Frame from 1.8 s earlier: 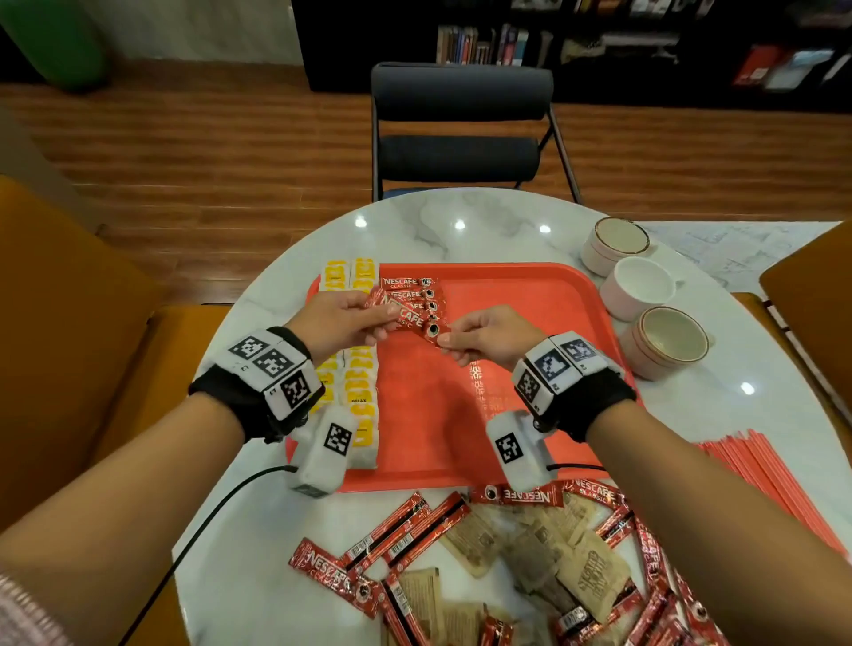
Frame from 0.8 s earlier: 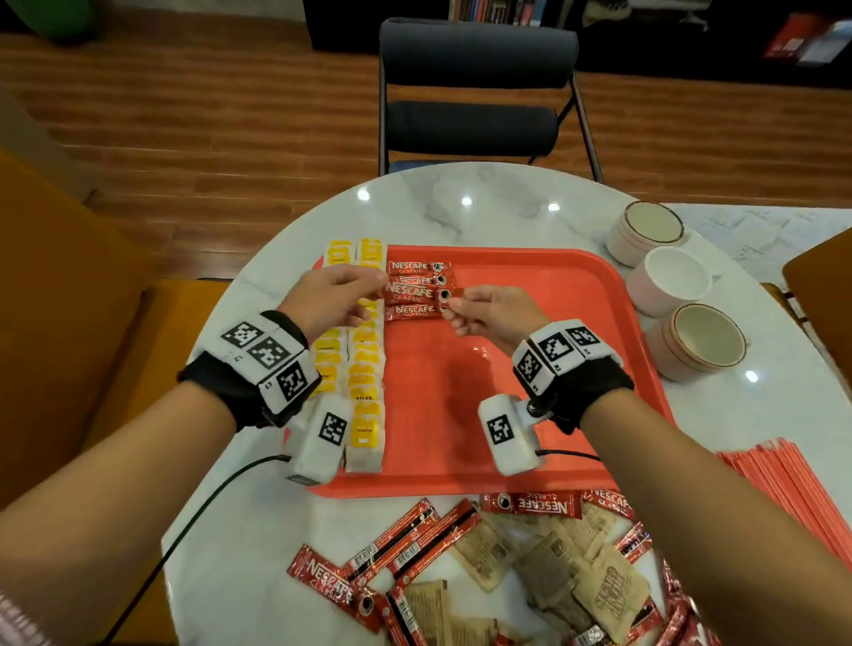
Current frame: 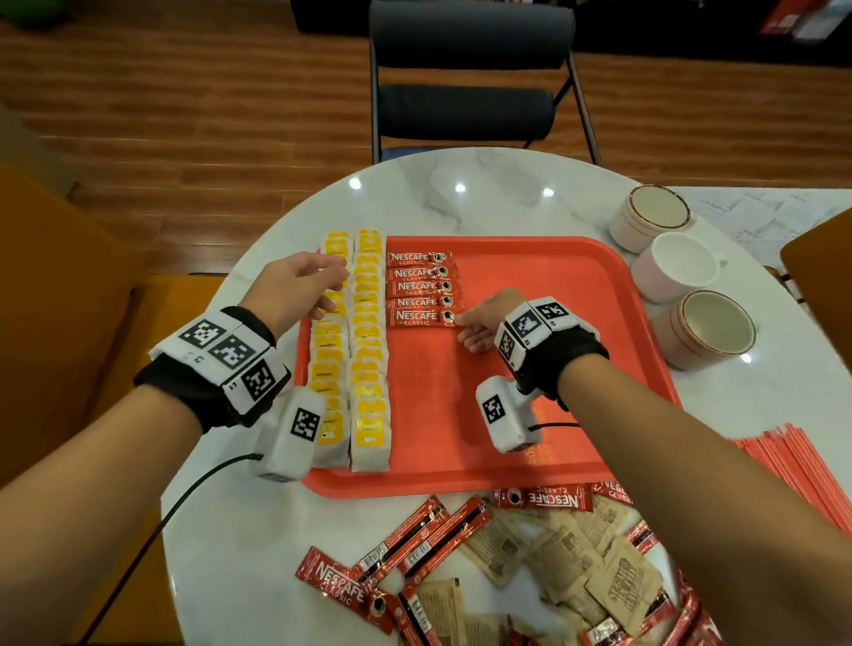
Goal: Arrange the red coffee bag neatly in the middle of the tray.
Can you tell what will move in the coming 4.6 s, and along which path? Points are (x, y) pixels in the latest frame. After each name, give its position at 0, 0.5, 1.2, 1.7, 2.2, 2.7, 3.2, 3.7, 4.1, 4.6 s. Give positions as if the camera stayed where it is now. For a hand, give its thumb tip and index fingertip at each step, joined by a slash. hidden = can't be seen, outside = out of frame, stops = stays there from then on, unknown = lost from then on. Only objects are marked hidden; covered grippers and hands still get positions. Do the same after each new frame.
red Nescafe coffee stick: (446, 538) (446, 538) (446, 538) (402, 548) (422, 478) (423, 434) (436, 397) (430, 358) (429, 338) (425, 334)
red Nescafe coffee stick: (401, 538) (401, 538) (401, 538) (389, 547) (419, 480) (414, 426) (368, 348) (370, 331) (344, 302) (336, 291)
red Nescafe coffee stick: (345, 587) (345, 587) (345, 587) (358, 587) (345, 514) (351, 433) (356, 350) (363, 325) (337, 293) (328, 281)
left hand: (344, 262)/(346, 258) (341, 269)/(344, 260) (350, 538)/(352, 502) (349, 596)/(340, 567) (326, 530)/(332, 513) (459, 442)/(427, 500) (401, 358)/(396, 378) (396, 347)/(378, 365) (360, 302)/(357, 311) (345, 294)/(355, 297)
right hand: (452, 324)/(464, 332) (448, 316)/(469, 332) (413, 574)/(368, 524) (427, 547)/(407, 529) (420, 506)/(438, 534) (407, 393)/(398, 459) (428, 401)/(425, 431) (458, 363)/(467, 373) (462, 343)/(468, 351) (456, 337)/(465, 343)

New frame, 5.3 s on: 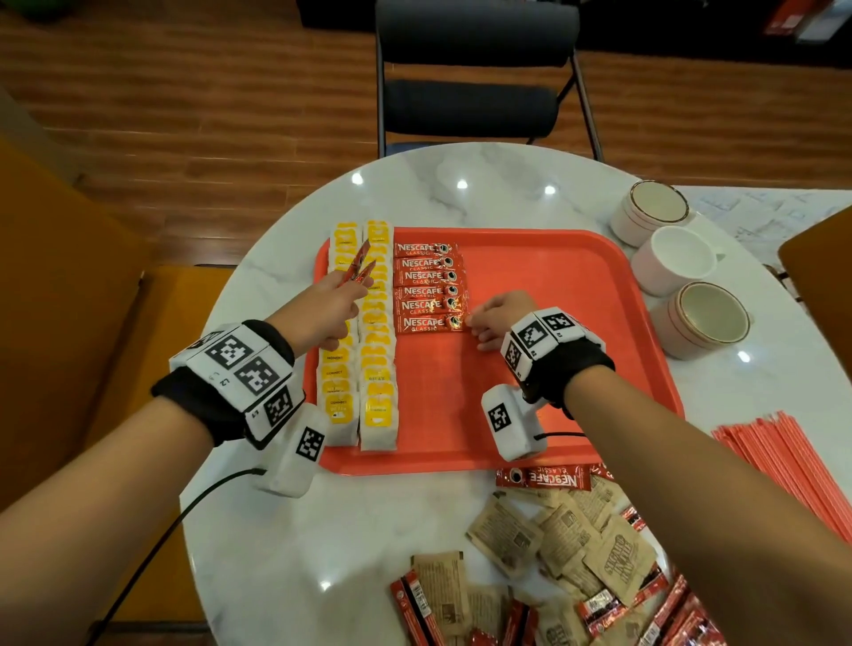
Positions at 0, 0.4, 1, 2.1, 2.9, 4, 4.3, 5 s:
red Nescafe coffee stick: (362, 273) (423, 335) (448, 333) (442, 344) (430, 343) stops
red Nescafe coffee stick: (354, 264) (412, 309) (400, 286) (377, 298) (364, 290) (385, 302) (432, 349) (441, 360)
left hand: (364, 281)/(376, 279) (428, 325)/(418, 349) (438, 314)/(407, 327) (396, 299)/(375, 317) (379, 295)/(366, 312) (388, 307)/(389, 328) (429, 347)/(426, 368) (426, 353)/(419, 354)
right hand: (464, 323)/(474, 322) (449, 317)/(447, 302) (452, 361)/(458, 367) (476, 339)/(483, 343) (460, 331)/(484, 343) (433, 330)/(464, 307) (443, 331)/(436, 322) (477, 362)/(479, 356)

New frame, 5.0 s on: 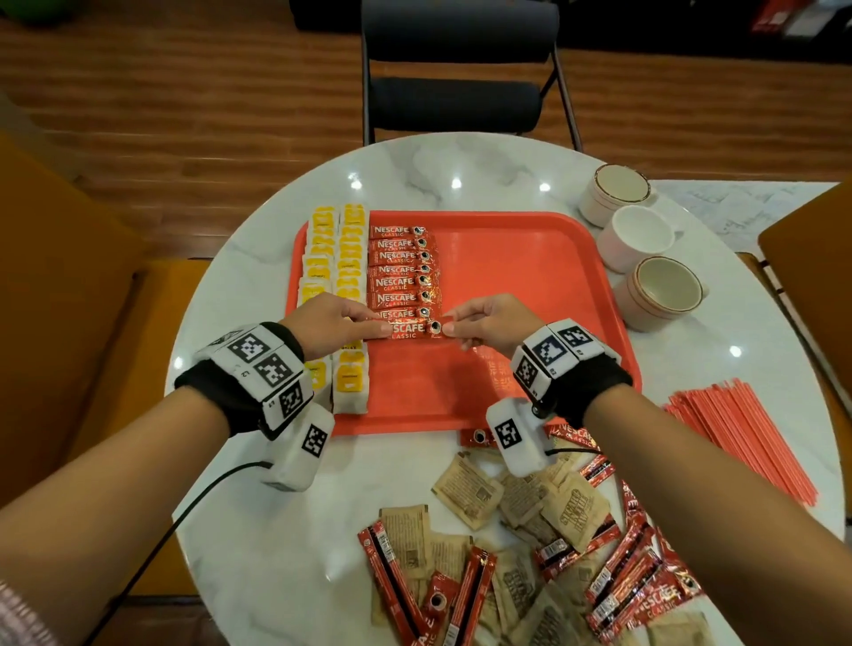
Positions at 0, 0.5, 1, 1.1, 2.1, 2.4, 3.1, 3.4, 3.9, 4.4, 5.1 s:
red Nescafe coffee stick: (479, 438) (479, 438) (479, 438) (479, 438) (534, 537) (551, 575) outside outside outside outside (413, 465)
red Nescafe coffee stick: (391, 577) (391, 577) (391, 577) (391, 577) (391, 577) (391, 578) (353, 581) (383, 583) (368, 537) (354, 490) (331, 380)
red Nescafe coffee stick: (435, 609) (435, 609) (435, 609) (435, 609) (435, 609) (435, 609) (435, 609) (435, 609) (409, 598) (359, 483) (336, 382)
red Nescafe coffee stick: (470, 597) (470, 597) (470, 597) (470, 597) (470, 597) (470, 597) (470, 597) (457, 606) (454, 618) (431, 493) (432, 403)
left hand: (393, 321)/(389, 324) (352, 295)/(347, 298) (353, 294)/(347, 296) (353, 295)/(348, 298) (408, 487)/(361, 489) (408, 550)/(345, 582) (385, 577)/(370, 570) (409, 611)/(392, 611) (429, 636)/(407, 606) (379, 505)/(383, 518) (357, 344)/(360, 364)
right hand: (444, 331)/(444, 325) (434, 334)/(436, 326) (429, 331)/(441, 331) (428, 331)/(442, 330) (517, 455)/(502, 437) (511, 464)/(500, 429) (471, 546)/(459, 527) (464, 610)/(446, 576) (457, 622)/(437, 578) (434, 512)/(439, 506) (413, 397)/(403, 382)

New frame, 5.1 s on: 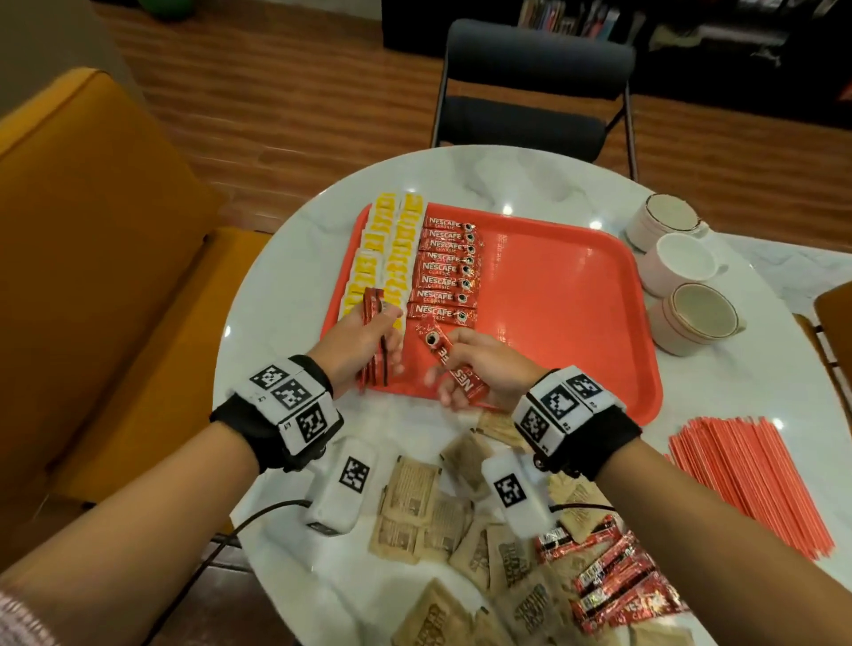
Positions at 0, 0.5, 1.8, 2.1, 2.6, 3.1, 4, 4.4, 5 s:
red Nescafe coffee stick: (450, 360) (450, 315) (453, 330) (452, 330) hidden hidden hidden hidden (446, 326)
red Nescafe coffee stick: (373, 333) (413, 324) hidden hidden hidden (416, 299) (388, 301) (411, 296) (423, 314)
red Nescafe coffee stick: (377, 336) (419, 323) hidden hidden hidden (436, 304) (404, 303) (427, 292) (433, 316)
red Nescafe coffee stick: (458, 374) hidden hidden hidden hidden (441, 336) (445, 334) (445, 319) (452, 353)
left hand: (401, 304)/(402, 321) (454, 339)/(432, 348) (433, 310)/(429, 305) (430, 310)/(425, 303) (459, 332)/(441, 310) (450, 326)/(428, 340) (424, 326)/(427, 320) (448, 314)/(420, 317) (438, 328)/(437, 326)
right hand: (442, 363)/(435, 347) (444, 306)/(460, 322) (467, 333)/(489, 342) (467, 332)/(493, 340) (458, 322)/(459, 302) (477, 331)/(472, 326) (474, 339)/(466, 320) (447, 338)/(455, 337) (483, 354)/(491, 361)

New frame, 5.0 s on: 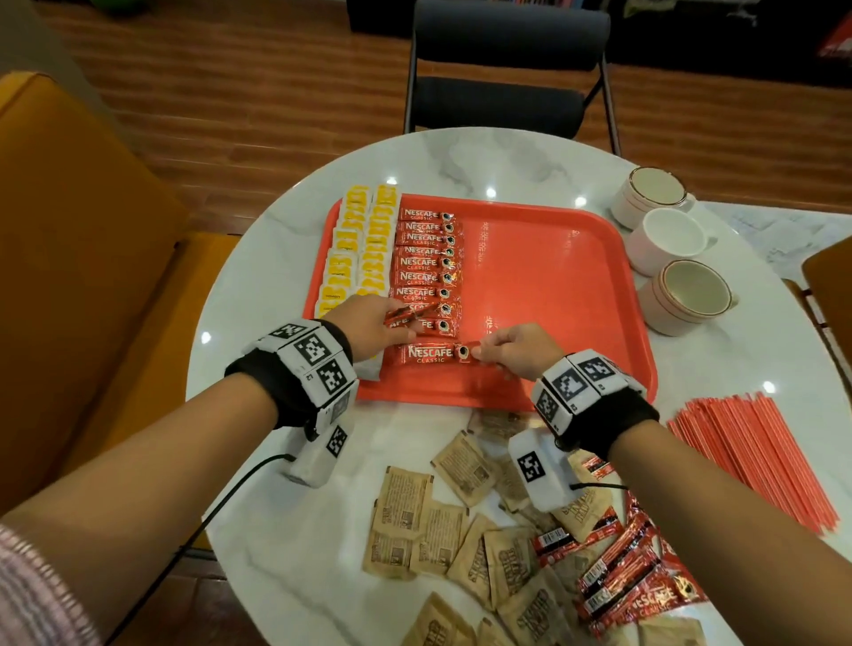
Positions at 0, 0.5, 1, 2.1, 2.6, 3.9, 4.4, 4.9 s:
red Nescafe coffee stick: (402, 314) hidden hidden (380, 296) hidden hidden (432, 343) (435, 337)
red Nescafe coffee stick: (413, 316) (418, 319) hidden (434, 333) (428, 374) (428, 362) (432, 369) (432, 369)
left hand: (418, 329)/(418, 326) (420, 335)/(411, 323) (415, 340)/(405, 318) (417, 317)/(395, 329) (391, 339)/(382, 349) (425, 360)/(405, 340) (436, 353)/(427, 362) (412, 305)/(413, 320)
right hand: (469, 351)/(477, 359) (452, 349)/(466, 360) (449, 345)/(471, 353) (463, 339)/(467, 341) (465, 373)/(471, 371) (440, 359)/(448, 346) (457, 346)/(468, 358) (468, 352)/(479, 356)

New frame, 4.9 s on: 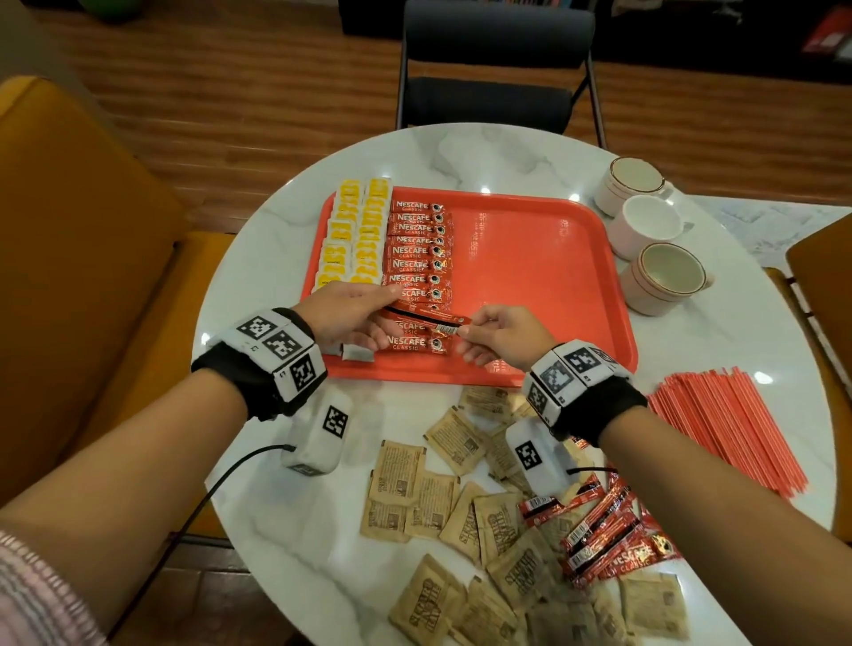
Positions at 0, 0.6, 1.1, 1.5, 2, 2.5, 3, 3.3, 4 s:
red Nescafe coffee stick: (425, 317) (422, 326) (422, 355) (447, 279) (426, 336) (421, 357) (421, 357) (423, 360) (427, 368)
red Nescafe coffee stick: (595, 518) (595, 518) (595, 518) (595, 518) (595, 518) (595, 518) (595, 518) (595, 518) (598, 548)
left hand: (402, 286)/(404, 300) (404, 316)/(405, 321) (394, 347)/(397, 335) (439, 286)/(437, 277) (422, 334)/(421, 325) (418, 346)/(421, 334) (414, 348)/(413, 336) (452, 355)/(450, 349) (582, 521)/(578, 497)
right hand: (456, 331)/(466, 334) (455, 341)/(449, 326) (450, 357)/(447, 349) (424, 324)/(432, 320) (457, 339)/(462, 335) (446, 357)/(454, 356) (450, 359)/(466, 355) (527, 387)/(532, 389) (614, 540)/(593, 484)

